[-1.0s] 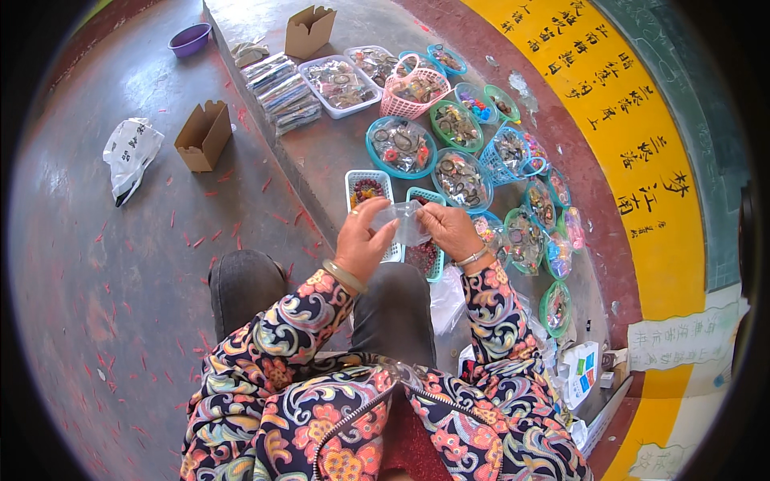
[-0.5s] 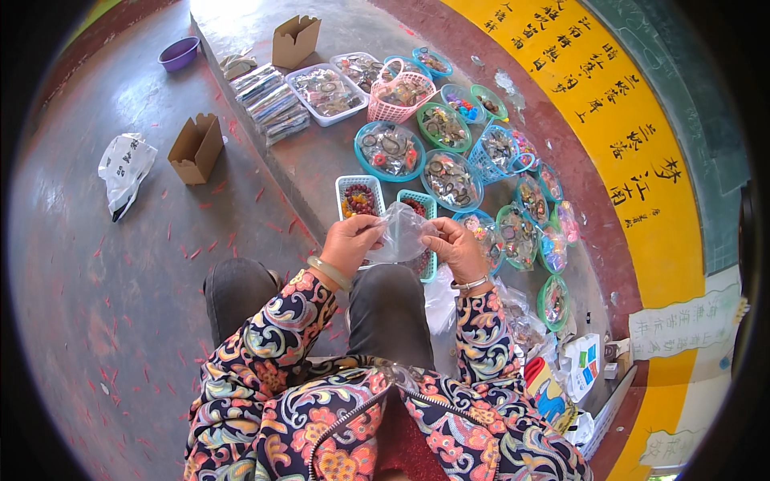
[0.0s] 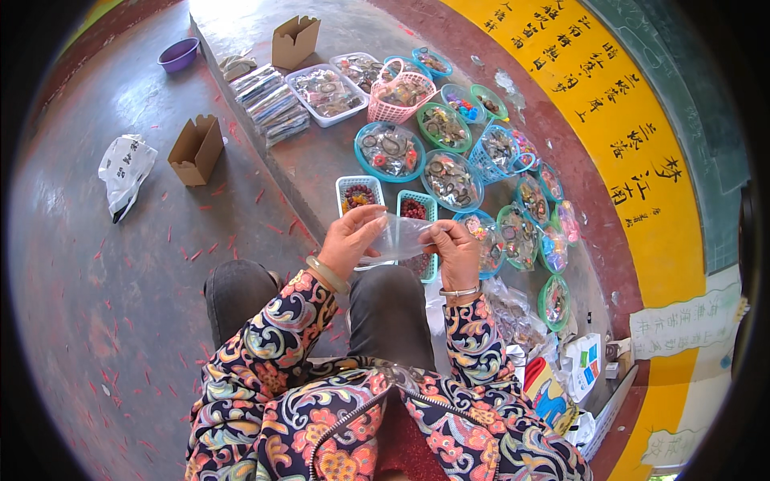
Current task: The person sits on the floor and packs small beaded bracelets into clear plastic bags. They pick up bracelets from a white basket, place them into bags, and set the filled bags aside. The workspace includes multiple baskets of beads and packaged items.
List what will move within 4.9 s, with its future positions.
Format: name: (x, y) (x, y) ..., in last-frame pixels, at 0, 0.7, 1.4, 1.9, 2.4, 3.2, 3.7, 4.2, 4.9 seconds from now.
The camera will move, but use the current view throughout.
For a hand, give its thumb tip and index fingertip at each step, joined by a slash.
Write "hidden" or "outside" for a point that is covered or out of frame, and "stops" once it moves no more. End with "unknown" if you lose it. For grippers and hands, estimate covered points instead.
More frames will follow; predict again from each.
clear plastic bag: (399, 238) (396, 240) (400, 238) (424, 255) (491, 267) (448, 292) (447, 292) (446, 294) (444, 304)
left hand: (380, 219)/(385, 216) (366, 209)/(376, 212) (384, 233)/(381, 229) (381, 245)/(381, 242) (381, 253)/(378, 250) (382, 260)/(379, 258) stops
right hand: (436, 227)/(432, 227) (439, 225)/(433, 222) (427, 233)/(433, 211) (455, 249)/(452, 250) (472, 288)/(476, 288) (421, 312)/(423, 310) (424, 304)/(439, 286) (414, 308)/(433, 283) (447, 303)/(452, 293)

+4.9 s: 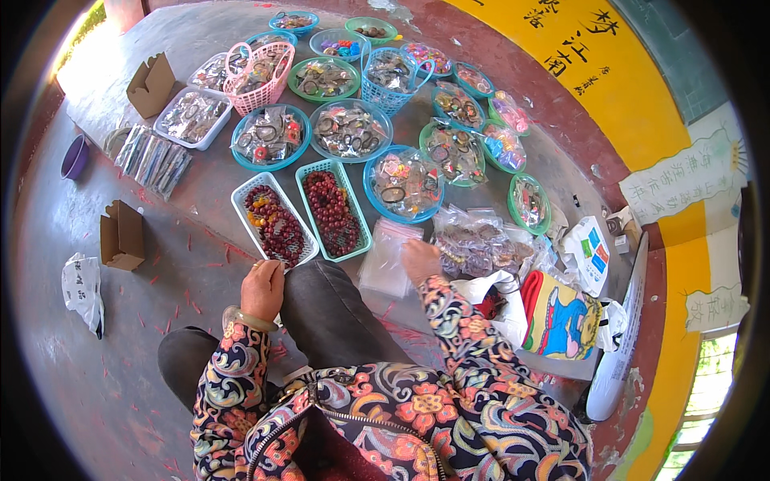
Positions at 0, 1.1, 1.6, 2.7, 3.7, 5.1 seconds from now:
clear plastic bag: hidden (489, 229) (363, 223) (289, 257) (291, 256) (381, 244)
dark red beaded bracelet: hidden (488, 233) (387, 220) (336, 237) (294, 258) (291, 243)
left hand: (280, 267)/(279, 266) (281, 260)/(276, 271) (259, 244)/(281, 241) (254, 267)/(280, 255) (260, 266)/(271, 245) (264, 242)/(262, 241)
right hand: (402, 258)/(405, 245) (493, 224)/(495, 228) (401, 197)/(384, 191) (311, 227)/(326, 233) (303, 219)/(308, 216) (404, 213)/(402, 213)

